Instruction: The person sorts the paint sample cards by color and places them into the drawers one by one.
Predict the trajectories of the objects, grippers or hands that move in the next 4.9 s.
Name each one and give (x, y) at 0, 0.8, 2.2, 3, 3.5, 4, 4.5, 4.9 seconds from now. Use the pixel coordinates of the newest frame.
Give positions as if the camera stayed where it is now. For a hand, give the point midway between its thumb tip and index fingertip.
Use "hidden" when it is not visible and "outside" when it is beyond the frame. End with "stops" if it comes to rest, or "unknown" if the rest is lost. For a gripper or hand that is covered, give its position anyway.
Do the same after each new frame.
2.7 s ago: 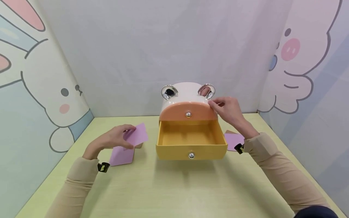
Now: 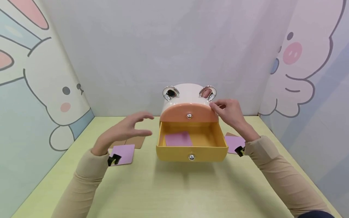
purple paint sample card: (123, 154) (123, 155) (136, 139) (157, 133) (168, 132) (174, 133) (176, 134) (176, 139)
left hand: (152, 128) (124, 158) (139, 143) (161, 138) (173, 137) (178, 138) (179, 140) (180, 134)

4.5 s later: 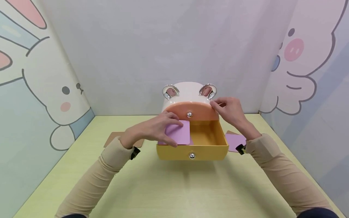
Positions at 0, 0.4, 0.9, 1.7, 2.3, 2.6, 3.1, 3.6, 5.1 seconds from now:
purple paint sample card: (236, 143) (236, 143) (236, 143) (238, 143) (237, 136) (238, 130) (237, 124) (226, 126) (199, 136)
left hand: (179, 139) (180, 134) (170, 109) stops
right hand: (213, 103) (212, 104) (226, 116) (232, 145) (231, 137) (233, 132) (232, 127) (222, 130) (200, 160)

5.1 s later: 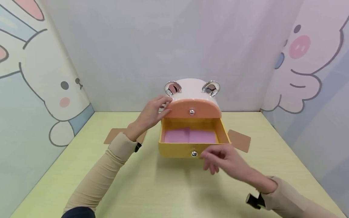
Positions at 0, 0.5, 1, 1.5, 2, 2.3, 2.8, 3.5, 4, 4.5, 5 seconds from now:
yellow drawer: (194, 142) (194, 141) (194, 139) (194, 132) (193, 129) (193, 127) stops
gray-green drawer: hidden hidden hidden hidden hidden hidden (189, 138) (189, 138) (190, 138) (191, 142) (192, 148)
right hand: (203, 159) (190, 159) (190, 155) (190, 146) (189, 141) (189, 137) (188, 132) (189, 141) (187, 145) (187, 152) (188, 164)

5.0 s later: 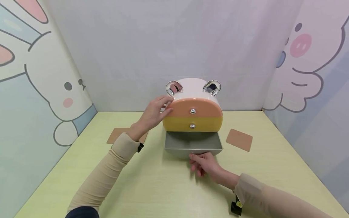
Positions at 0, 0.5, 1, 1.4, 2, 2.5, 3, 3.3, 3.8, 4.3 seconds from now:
brown paint sample card: (239, 139) (239, 139) (239, 139) (239, 139) (238, 141) (238, 140) (238, 138) (240, 139) (226, 143) (209, 143)
right hand: (190, 163) (191, 171) (201, 173) (231, 132) (238, 139) (238, 142) (237, 140) (239, 142) (226, 147) (208, 147)

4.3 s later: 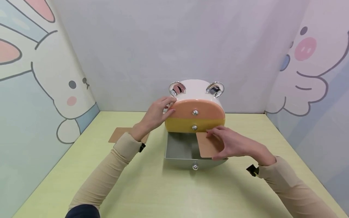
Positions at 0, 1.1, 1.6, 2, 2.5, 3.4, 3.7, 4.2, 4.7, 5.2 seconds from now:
brown paint sample card: (211, 145) (199, 150) stops
brown paint sample card: (118, 134) (118, 134) (122, 134) (122, 134) (127, 134) (138, 133) (147, 137) (166, 141) (178, 145) (180, 148)
left hand: (176, 107) (143, 122) (126, 134) (121, 131) unknown
right hand: (210, 149) (218, 108) stops

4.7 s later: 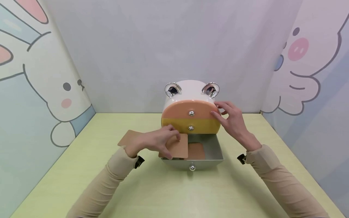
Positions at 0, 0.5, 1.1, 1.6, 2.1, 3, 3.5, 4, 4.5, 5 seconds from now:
gray-green drawer: (192, 155) (192, 155) (192, 155) (192, 155) (192, 155) (192, 155) (192, 155) (192, 155) (192, 152) (191, 145)
brown paint sample card: (174, 146) (176, 149) (184, 153) (184, 153) (184, 153) (184, 153) hidden hidden hidden hidden
brown paint sample card: (130, 138) (130, 138) (132, 139) (133, 138) (142, 138) (171, 144) (186, 148) stops
left hand: (175, 152) (176, 151) (134, 139) (131, 138) (140, 141) (168, 151) (181, 155) (197, 176) (198, 169) (196, 158)

